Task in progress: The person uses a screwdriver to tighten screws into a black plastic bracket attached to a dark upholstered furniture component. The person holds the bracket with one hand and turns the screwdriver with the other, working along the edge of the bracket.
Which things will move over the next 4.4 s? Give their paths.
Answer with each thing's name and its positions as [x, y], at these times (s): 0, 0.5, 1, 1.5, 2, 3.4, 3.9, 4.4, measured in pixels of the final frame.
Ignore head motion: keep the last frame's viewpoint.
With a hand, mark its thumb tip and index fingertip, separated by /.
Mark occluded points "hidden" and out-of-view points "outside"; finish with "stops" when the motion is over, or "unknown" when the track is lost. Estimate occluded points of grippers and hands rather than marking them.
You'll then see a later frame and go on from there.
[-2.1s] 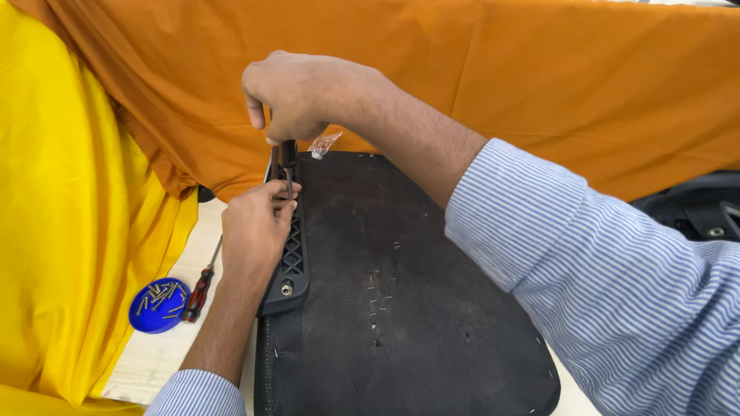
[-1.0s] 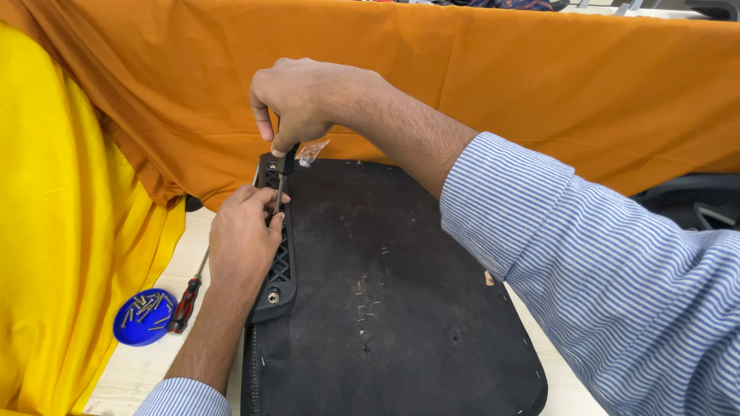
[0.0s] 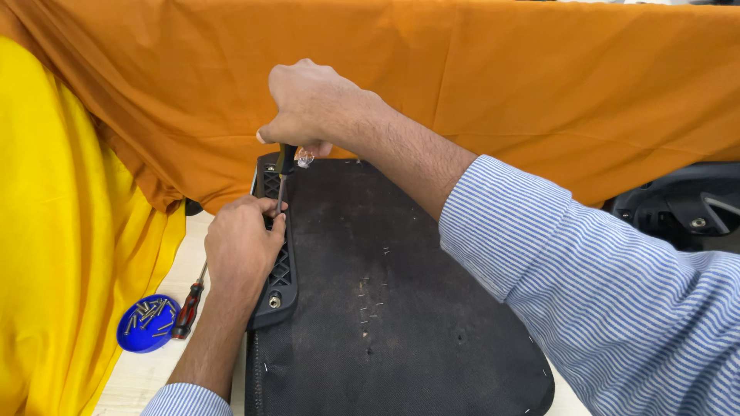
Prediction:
black and yellow handled screwdriver: [286, 158] [273, 167] [274, 164] [268, 170] [276, 164] [287, 160] [282, 163] [282, 162]
left hand: [282, 215]/[279, 209] [281, 217]/[278, 212] [282, 218]/[278, 212] [279, 217]/[277, 211] [282, 216]/[279, 210] [287, 206]/[290, 194] stops
right hand: [276, 132]/[308, 135] [261, 145]/[271, 142] [280, 158]/[267, 143] [262, 143]/[273, 150] [279, 142]/[282, 146] [275, 138]/[292, 136] [279, 154]/[276, 143] [275, 150]/[292, 151]

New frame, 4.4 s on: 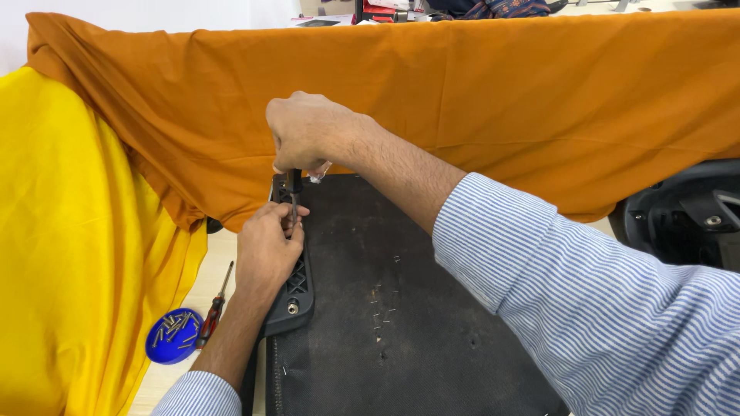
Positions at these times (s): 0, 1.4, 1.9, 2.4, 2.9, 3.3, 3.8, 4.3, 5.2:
left hand: [298, 223]/[301, 214] [293, 227]/[293, 222] [295, 228]/[292, 227] [297, 227]/[297, 220] [294, 226]/[292, 224] [293, 226]/[292, 223] [293, 225]/[291, 221] [299, 195]/[307, 192] [287, 215]/[294, 203]
right hand: [287, 167]/[303, 167] [298, 165]/[331, 169] [298, 177]/[283, 172] [301, 166]/[315, 171] [300, 172]/[283, 174] [293, 174]/[280, 158] [284, 165]/[301, 162] [301, 172]/[277, 152] [284, 167]/[258, 151]

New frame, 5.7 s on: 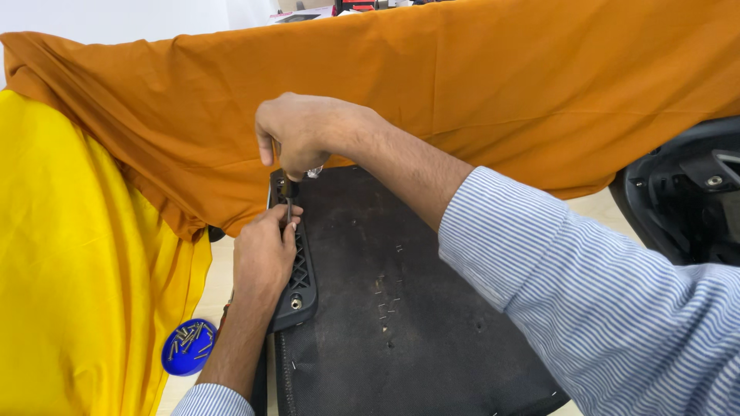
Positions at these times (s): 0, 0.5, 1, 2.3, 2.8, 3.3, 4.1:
right hand: [305, 174]/[282, 159] [288, 174]/[285, 152] [293, 168]/[293, 151] [269, 153]/[275, 143] [282, 168]/[280, 166] [287, 165]/[292, 161] [293, 159]/[306, 155]

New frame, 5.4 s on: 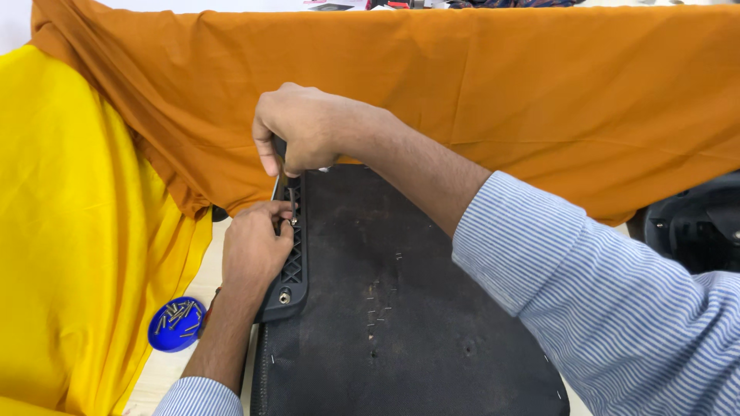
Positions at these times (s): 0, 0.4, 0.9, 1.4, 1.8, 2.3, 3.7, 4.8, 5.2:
black and yellow handled screwdriver: [288, 174] [307, 163] [304, 164] [307, 162] [308, 159] [297, 161] [303, 166] [295, 168] [304, 174]
right hand: [298, 170]/[281, 167] [301, 142]/[328, 150] [290, 140]/[331, 152] [299, 133]/[332, 156] [299, 128]/[328, 156] [311, 155]/[302, 152] [310, 162]/[296, 146] [306, 167]/[293, 151] [304, 157]/[311, 157]

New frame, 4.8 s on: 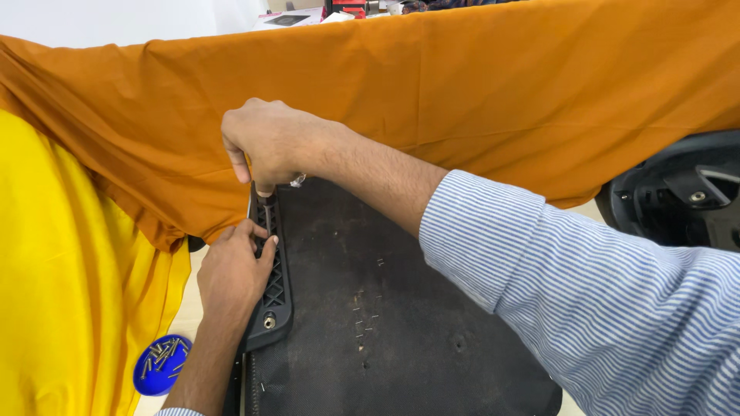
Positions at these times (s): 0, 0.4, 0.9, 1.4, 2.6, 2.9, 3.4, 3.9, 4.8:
black and yellow handled screwdriver: [264, 192] [273, 197] [259, 187] [260, 190] [257, 194] [259, 201] [281, 187] [256, 185] [257, 188]
right hand: [275, 189]/[260, 175] [271, 180]/[278, 179] [252, 172]/[257, 166] [258, 167]/[253, 172] [268, 184]/[256, 183] [246, 171]/[238, 162] [293, 185]/[275, 168] [236, 167]/[267, 165] [254, 161]/[265, 164]

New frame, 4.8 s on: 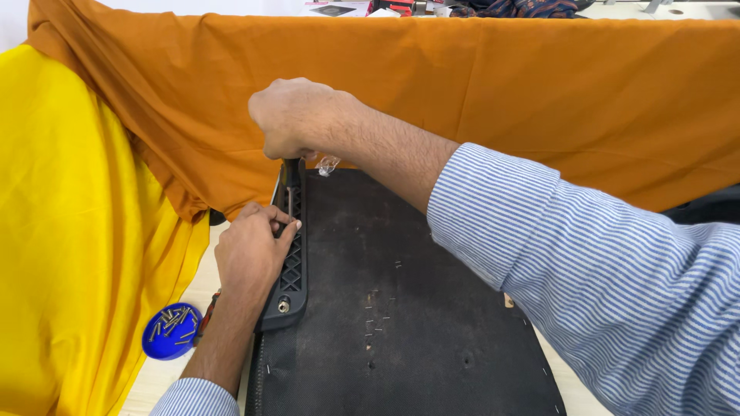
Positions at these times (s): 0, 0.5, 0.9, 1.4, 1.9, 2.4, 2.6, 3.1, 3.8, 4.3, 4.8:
black and yellow handled screwdriver: [290, 172] [295, 168] [269, 168] [280, 174] [290, 168] [293, 169] [307, 166] [280, 165] [298, 163] [288, 164] [280, 164]
left hand: [297, 226]/[285, 224] [298, 225]/[282, 226] [298, 222]/[282, 221] [286, 209]/[293, 208] [293, 210]/[290, 204] [294, 221]/[295, 209] [293, 221]/[294, 208] [297, 221]/[290, 212] [298, 220]/[286, 217] [299, 224]/[291, 210] [296, 223]/[291, 218]
right hand: [292, 144]/[302, 149] [300, 174]/[281, 140] [243, 149]/[245, 109] [279, 170]/[252, 150] [304, 159]/[279, 145] [288, 158]/[293, 153] [316, 158]/[301, 143] [263, 145]/[270, 129] [315, 156]/[293, 151] [276, 155]/[286, 150] [288, 163]/[276, 136]

